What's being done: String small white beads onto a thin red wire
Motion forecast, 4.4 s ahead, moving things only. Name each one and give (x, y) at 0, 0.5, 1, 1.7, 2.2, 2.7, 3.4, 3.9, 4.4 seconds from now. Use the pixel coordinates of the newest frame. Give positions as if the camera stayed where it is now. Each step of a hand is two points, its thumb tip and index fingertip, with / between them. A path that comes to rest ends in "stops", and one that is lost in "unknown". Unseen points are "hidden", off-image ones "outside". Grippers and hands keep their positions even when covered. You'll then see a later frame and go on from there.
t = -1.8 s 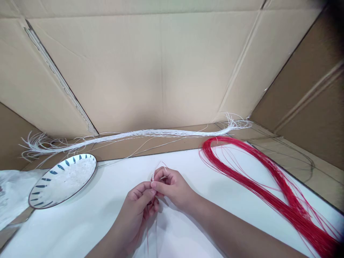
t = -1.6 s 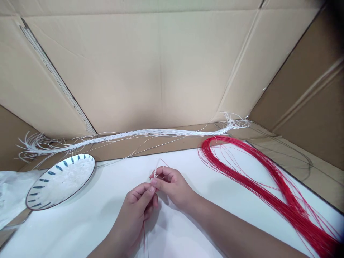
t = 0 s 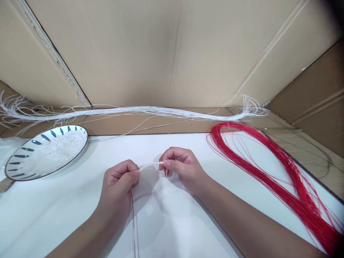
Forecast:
thin red wire with white beads: (148, 165) (148, 167) (149, 169) (149, 168) (149, 169) (150, 171) (150, 172) (152, 176) (153, 173)
left hand: (140, 174)/(130, 186) (141, 175)/(133, 187) (143, 175)/(136, 187) (142, 175)/(139, 182) (143, 176)/(140, 184) (145, 176)/(142, 185) (146, 176)/(142, 185) (149, 178)/(144, 187) (150, 177)/(148, 185)
right hand: (161, 165)/(163, 166) (159, 166)/(163, 169) (156, 168)/(160, 170) (157, 168)/(161, 170) (157, 169)/(160, 171) (155, 172)/(158, 174) (155, 173)/(158, 175) (154, 175)/(157, 176) (155, 169)/(158, 170)

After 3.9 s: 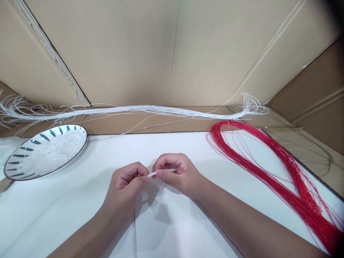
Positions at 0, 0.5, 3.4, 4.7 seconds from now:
thin red wire with white beads: (151, 175) (153, 172) (260, 151) (209, 134)
left hand: (148, 177)/(143, 186) (149, 176)/(147, 184) (275, 146)/(266, 144) (215, 135)/(209, 131)

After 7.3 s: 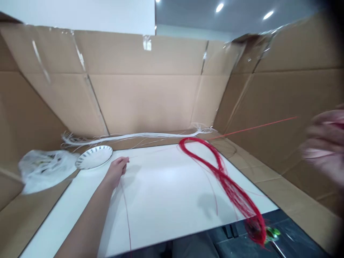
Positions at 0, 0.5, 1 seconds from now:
left hand: (128, 157)/(129, 160) (122, 156)/(124, 156) (124, 154)/(125, 157)

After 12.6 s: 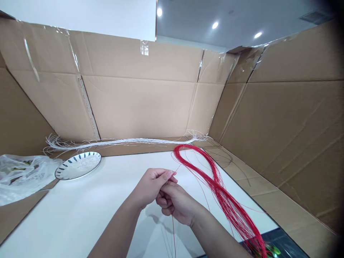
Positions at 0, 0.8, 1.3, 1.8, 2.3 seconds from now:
thin red wire with white beads: (173, 183) (152, 169) (130, 168) (132, 166) (133, 165)
left hand: (174, 170)/(177, 183) (154, 157)/(153, 164) (132, 162)/(131, 170) (133, 165)/(133, 172) (133, 163)/(135, 167)
right hand: (157, 184)/(162, 192) (157, 169)/(155, 170) (131, 159)/(128, 163) (133, 158)/(134, 167) (133, 158)/(132, 161)

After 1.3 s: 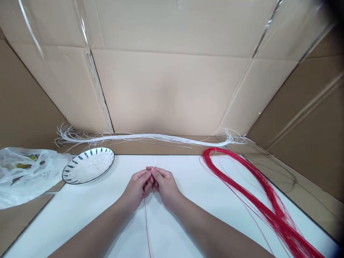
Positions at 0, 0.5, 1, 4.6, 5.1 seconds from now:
right hand: (151, 167)/(146, 170) (154, 166)/(155, 178) (154, 165)/(152, 167) (102, 158)/(98, 163) (104, 157)/(100, 162)

